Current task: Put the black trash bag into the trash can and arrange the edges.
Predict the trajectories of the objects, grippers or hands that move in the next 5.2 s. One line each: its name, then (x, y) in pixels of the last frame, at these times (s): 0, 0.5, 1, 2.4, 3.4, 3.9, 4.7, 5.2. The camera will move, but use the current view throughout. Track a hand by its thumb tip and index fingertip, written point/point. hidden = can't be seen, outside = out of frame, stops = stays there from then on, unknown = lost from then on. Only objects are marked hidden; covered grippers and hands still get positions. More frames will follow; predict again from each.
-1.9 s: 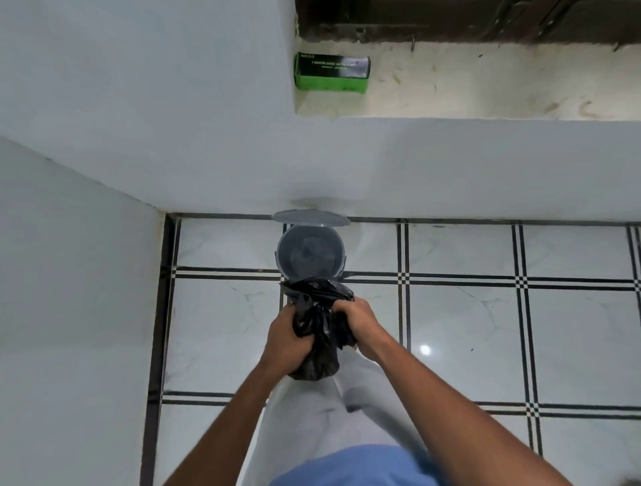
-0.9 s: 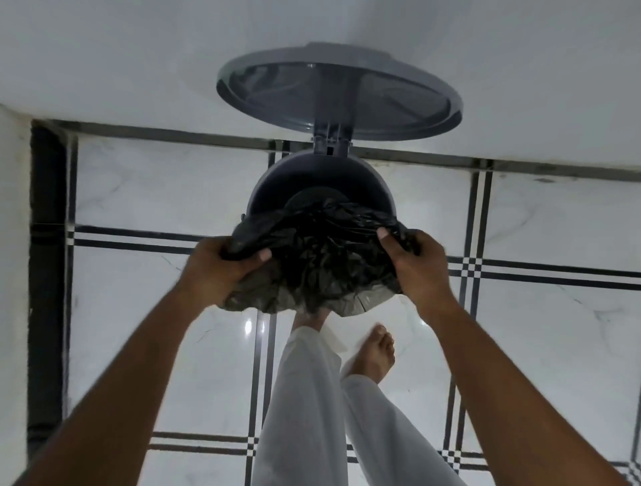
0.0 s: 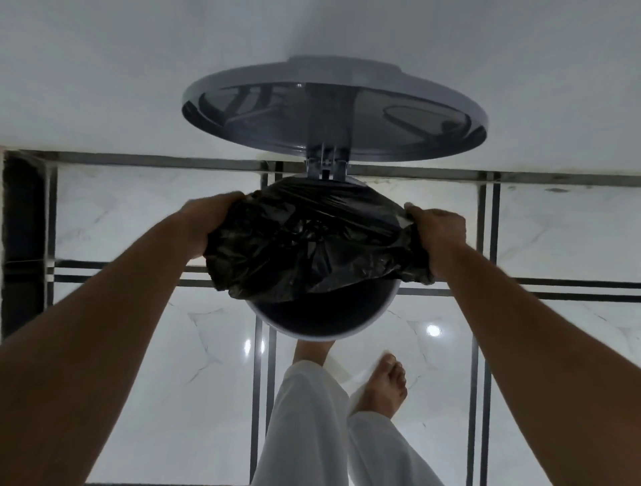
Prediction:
left hand: (253, 195)/(249, 211) (228, 169)/(244, 171) (231, 177)/(235, 183) (256, 182)/(249, 212) (250, 331)/(253, 300) (266, 317)/(251, 293) (243, 229)/(259, 243) (230, 208)/(259, 240)
right hand: (405, 201)/(406, 217) (398, 187)/(398, 224) (403, 183)/(402, 199) (383, 186)/(379, 221) (378, 315)/(397, 205) (383, 329)/(371, 214) (405, 226)/(405, 232) (397, 208)/(370, 229)

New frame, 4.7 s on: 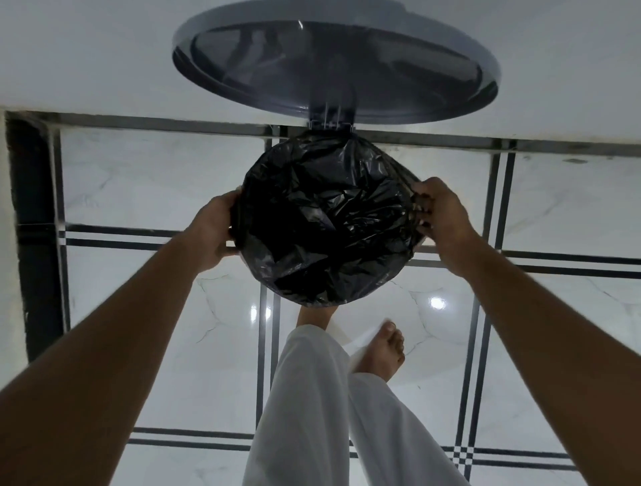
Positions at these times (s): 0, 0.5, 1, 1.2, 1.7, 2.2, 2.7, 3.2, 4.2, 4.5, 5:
black trash bag: (325, 217) (322, 219) (324, 217) (324, 216) (329, 215) (319, 212) (318, 212) (310, 211) (319, 218) (316, 218) (321, 221)
left hand: (246, 195)/(263, 209) (233, 173)/(263, 206) (246, 196)/(253, 206) (250, 147)/(258, 160) (268, 126)/(267, 139) (354, 220)/(316, 191) (323, 217)/(329, 216) (333, 228)/(312, 211) (279, 129)/(280, 156) (256, 146)/(264, 159) (211, 193)/(222, 212)
right hand: (411, 194)/(410, 200) (404, 175)/(375, 197) (398, 187)/(392, 201) (415, 172)/(407, 185) (411, 140)/(396, 160) (394, 165)/(388, 159) (397, 168)/(390, 170) (396, 169)/(391, 170) (410, 180)/(398, 182) (413, 191)/(399, 197) (424, 210)/(416, 223)

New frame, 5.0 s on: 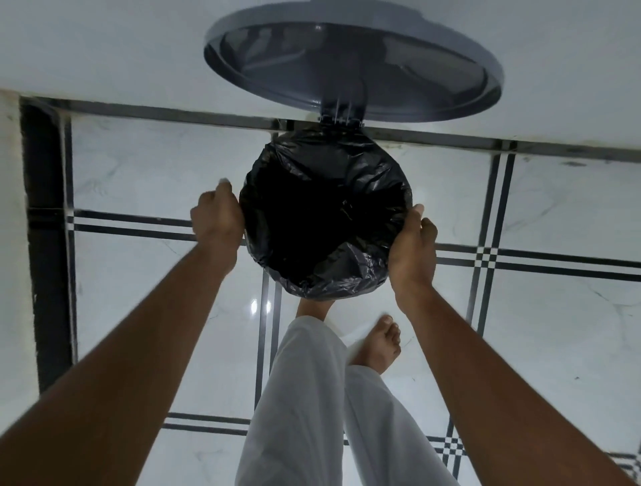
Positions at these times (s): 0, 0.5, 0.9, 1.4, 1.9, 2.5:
black trash bag: (325, 211) (327, 213) (327, 215) (328, 213) (355, 240) (355, 240)
left hand: (222, 181)/(230, 201) (239, 224)/(266, 239) (229, 225)/(271, 236) (224, 220)/(244, 236) (330, 167)/(325, 148) (331, 154)/(310, 120)
right hand: (424, 204)/(416, 218) (426, 232)/(394, 237) (417, 230)/(385, 232) (427, 228)/(400, 235) (464, 155)/(438, 163) (432, 153)/(417, 134)

